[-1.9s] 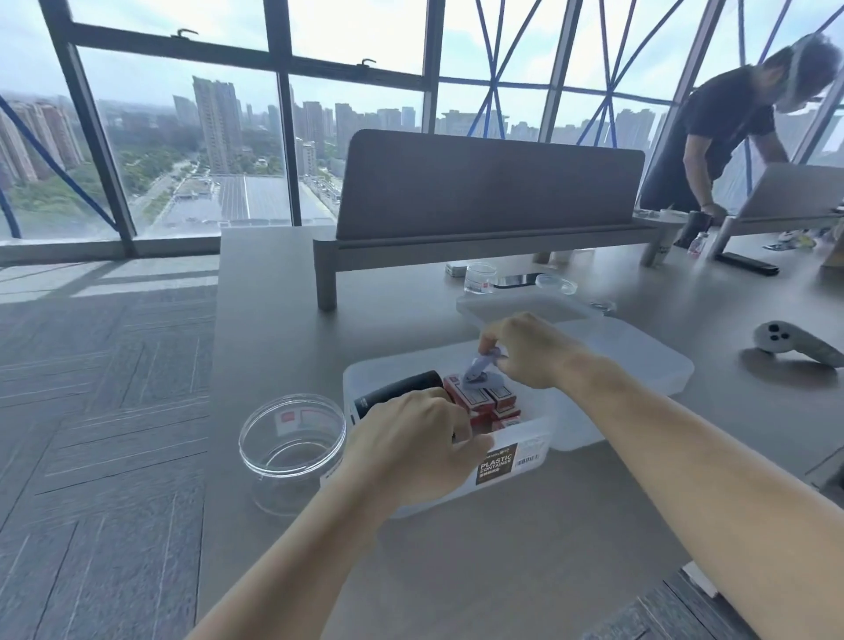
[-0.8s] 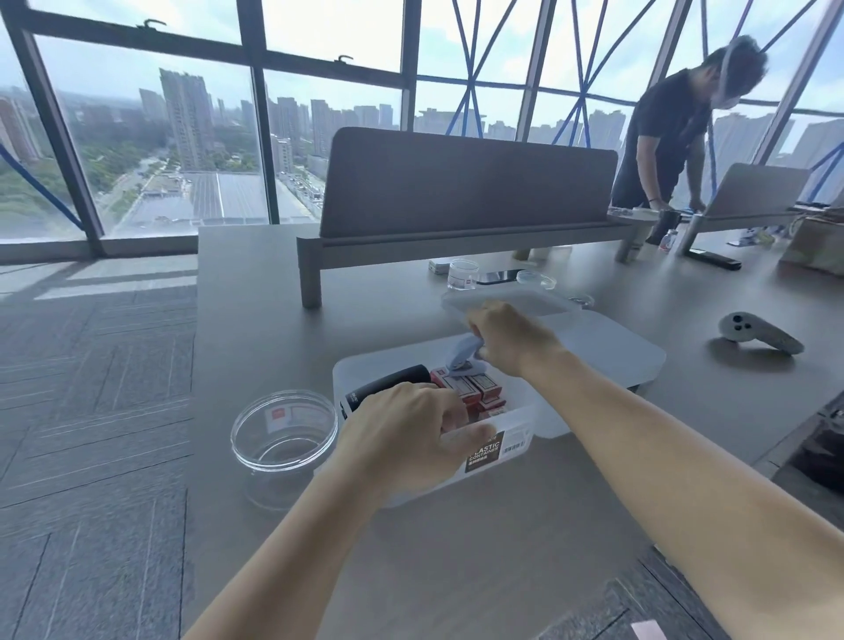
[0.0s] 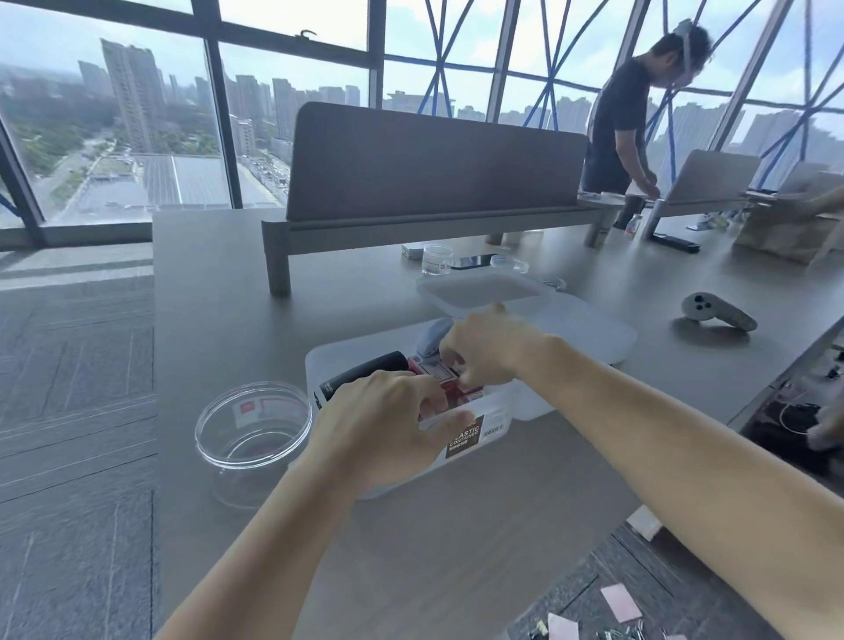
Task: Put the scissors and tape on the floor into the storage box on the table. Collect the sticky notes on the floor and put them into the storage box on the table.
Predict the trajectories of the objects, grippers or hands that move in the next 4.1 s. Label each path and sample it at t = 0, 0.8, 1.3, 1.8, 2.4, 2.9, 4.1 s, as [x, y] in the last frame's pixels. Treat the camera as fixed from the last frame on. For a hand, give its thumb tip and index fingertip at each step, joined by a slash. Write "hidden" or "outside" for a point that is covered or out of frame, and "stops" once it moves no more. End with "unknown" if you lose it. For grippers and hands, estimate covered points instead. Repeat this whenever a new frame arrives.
left hand: [467, 408]/[429, 408] [461, 404]/[423, 420] [466, 396]/[439, 411] outside outside outside outside
right hand: [460, 369]/[457, 369] [455, 370]/[468, 367] [493, 353]/[511, 350] outside outside outside outside

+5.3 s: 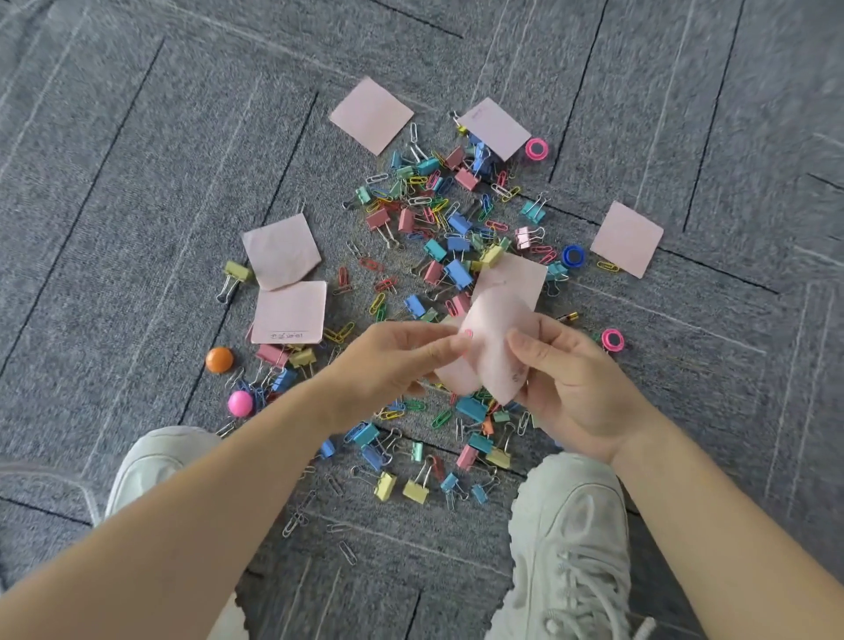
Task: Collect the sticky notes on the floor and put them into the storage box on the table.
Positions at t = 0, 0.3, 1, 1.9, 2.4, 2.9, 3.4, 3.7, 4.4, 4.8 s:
pink sticky note: [458, 366] [459, 387] [411, 304] [405, 305] [426, 325] hidden hidden hidden hidden hidden
pink sticky note with writing: [498, 340] [495, 352] [516, 291] [473, 314] [465, 335] [474, 317] [475, 331] [478, 337] [489, 357] [502, 380]
pink sticky note: [512, 280] [512, 280] [512, 280] [436, 320] hidden hidden hidden hidden hidden hidden
left hand: [471, 344]/[471, 338] [474, 347]/[474, 359] [402, 295]/[407, 286] [432, 282]/[468, 274] [472, 333]/[481, 326] [471, 334]/[499, 302] [484, 351]/[509, 322] [497, 373]/[497, 353] [514, 383]/[504, 335] [531, 413]/[513, 361]
right hand: [505, 340]/[483, 329] [501, 343]/[492, 344] [529, 289]/[519, 289] [477, 309]/[495, 312] [499, 316]/[497, 333] [497, 324]/[502, 326] [504, 317]/[495, 295] [509, 313]/[499, 305] [570, 365]/[582, 369] [586, 415]/[619, 397]

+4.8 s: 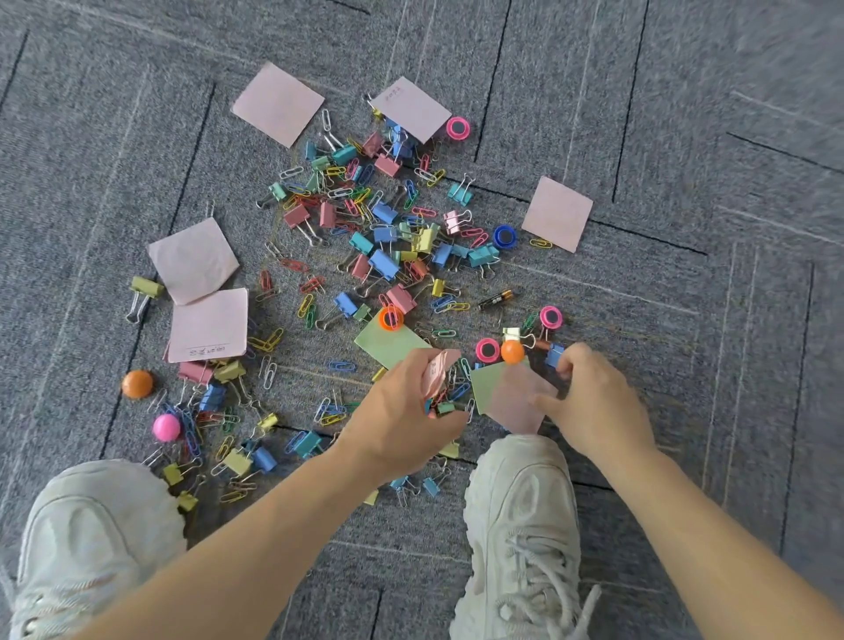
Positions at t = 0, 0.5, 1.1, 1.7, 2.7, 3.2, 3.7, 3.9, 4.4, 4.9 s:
pink sticky note with writing: [439, 372] [429, 354] [422, 322] hidden hidden hidden hidden hidden hidden hidden
pink sticky note: [520, 399] [516, 342] [431, 348] [404, 309] hidden hidden hidden hidden hidden hidden
pink sticky note: [558, 214] [558, 214] [558, 214] [550, 208] [377, 283] [323, 268] [298, 249] [296, 245] hidden hidden
pink sticky note with writing: [411, 108] [411, 108] [411, 108] [411, 108] [411, 108] [411, 108] [403, 98] [396, 73] [282, 251] [239, 281]
left hand: [469, 403]/[450, 350] [465, 382]/[444, 340] [473, 366]/[451, 312] [433, 328]/[438, 323] [424, 318]/[427, 282] [368, 304]/[374, 266] [328, 266]/[343, 248] [324, 252]/[344, 242] [304, 240]/[339, 232] [259, 304]/[274, 263]
right hand: [532, 395]/[562, 374] [542, 351]/[544, 351] [463, 333]/[449, 326] [545, 221]/[554, 196] [387, 277]/[381, 266] [341, 259]/[327, 245] [426, 122]/[426, 114] [421, 93]/[426, 97] [344, 246]/[331, 240] [271, 120]/[299, 85]

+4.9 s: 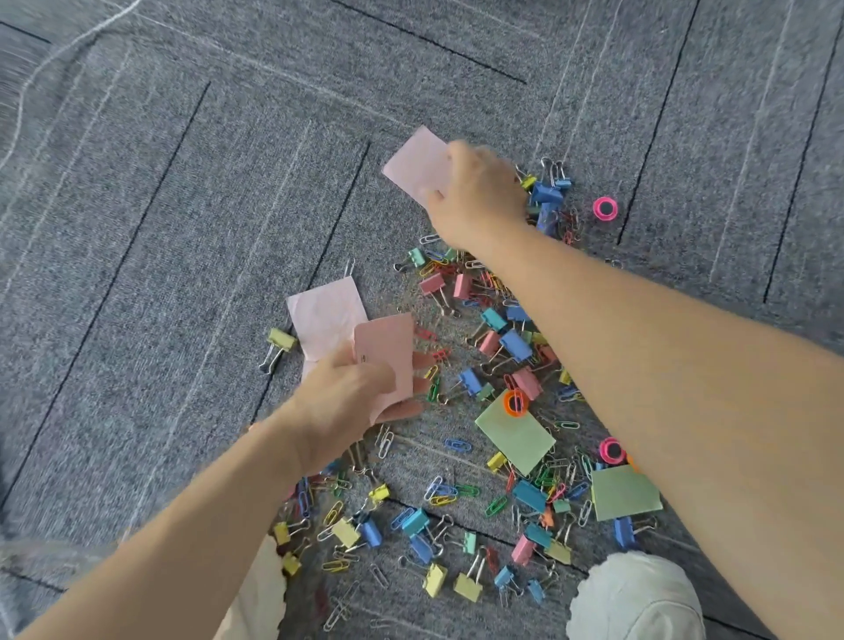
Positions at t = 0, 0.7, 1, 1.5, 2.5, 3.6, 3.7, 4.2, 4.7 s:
pink sticky note with writing: [385, 359] [319, 466] [351, 528] [312, 468] hidden hidden hidden hidden hidden
pink sticky note with writing: [419, 166] [427, 322] [461, 454] [397, 469] [311, 425] [288, 406] [291, 406] hidden hidden
pink sticky note with writing: [314, 368] [314, 368] [314, 368] [314, 368] [337, 385] [342, 394] [341, 395] [318, 400] [295, 400]
creased pink sticky note: [326, 315] [326, 315] [326, 315] [326, 315] [326, 315] [326, 315] [326, 315] [326, 315] [390, 344]
left hand: [403, 387]/[415, 339] [361, 426]/[365, 404] [386, 495]/[402, 457] [396, 479]/[399, 454] [339, 457]/[343, 407] [371, 446]/[321, 361] [370, 434]/[321, 361] [369, 449]/[337, 383] [292, 447]/[301, 365]
right hand: [422, 187]/[451, 152] [407, 341]/[431, 338] [478, 471]/[468, 437] [453, 458]/[425, 444] [364, 371]/[373, 354] [373, 422]/[385, 411] [358, 426]/[374, 414] [346, 432]/[360, 421] [409, 336]/[424, 320]

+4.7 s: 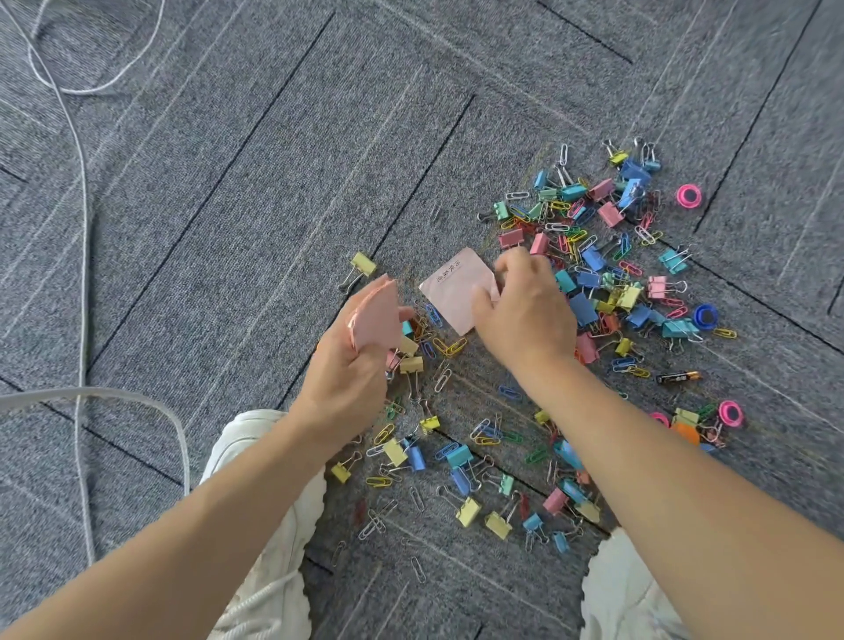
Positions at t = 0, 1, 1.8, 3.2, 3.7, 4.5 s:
pink sticky note with writing: [376, 317] [395, 316] [426, 316] [439, 326] [437, 329] hidden
creased pink sticky note: [459, 290] [460, 337] [475, 356] [487, 369] [481, 346] [459, 389]
left hand: [374, 354]/[390, 283] [440, 308]/[437, 303] [467, 354]/[466, 327] [475, 369]/[475, 349] [503, 364]/[499, 335] [471, 401]/[494, 377]
right hand: [485, 280]/[500, 269] [504, 330]/[498, 320] [521, 327]/[514, 311] [521, 345]/[521, 342] [523, 315]/[525, 310] [481, 355]/[488, 339]

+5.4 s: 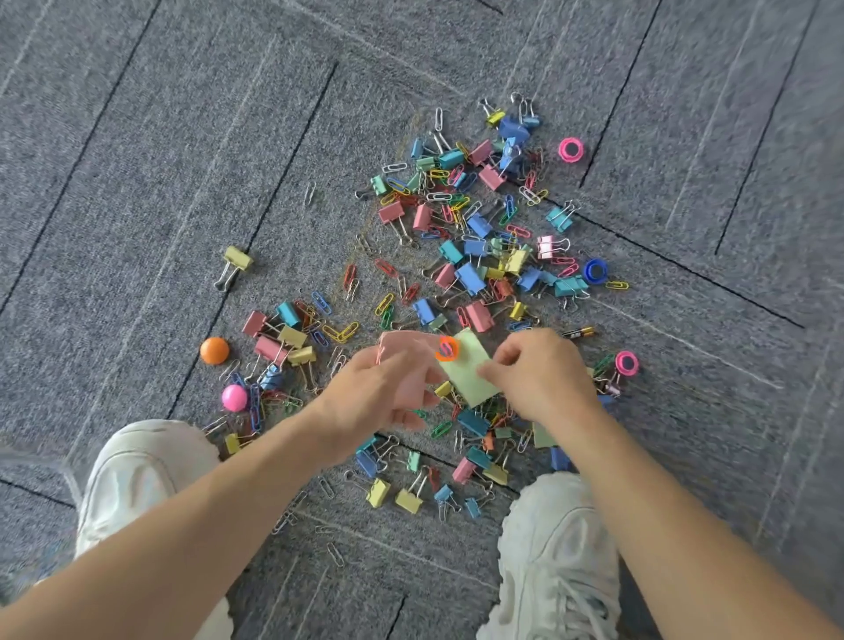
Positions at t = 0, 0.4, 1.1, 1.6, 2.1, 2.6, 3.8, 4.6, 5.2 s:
creased pink sticky note: [406, 368] [411, 381] [398, 368] [403, 358] [405, 359] [405, 362] [432, 381] [427, 369] [421, 360]
green sticky note: [471, 367] [516, 374] [429, 394] [437, 382] [441, 384] [437, 392] [447, 398] hidden hidden
green sticky note: [543, 434] [543, 434] [543, 434] [543, 434] [543, 434] [543, 434] [484, 393] [462, 390] [457, 387]
left hand: [433, 350]/[440, 351] [434, 328]/[450, 344] [439, 362]/[449, 322] [445, 377]/[457, 329] [446, 367]/[461, 353] [443, 373]/[459, 339] [467, 398]/[490, 354] [467, 383]/[473, 371] [465, 375]/[469, 371]
right hand: [475, 362]/[495, 373] [528, 367]/[528, 372] [439, 384]/[451, 395] [450, 371]/[453, 380] [457, 368]/[462, 380] [461, 367]/[449, 339] [496, 390]/[505, 384] [475, 371]/[484, 380] [474, 370]/[478, 360]

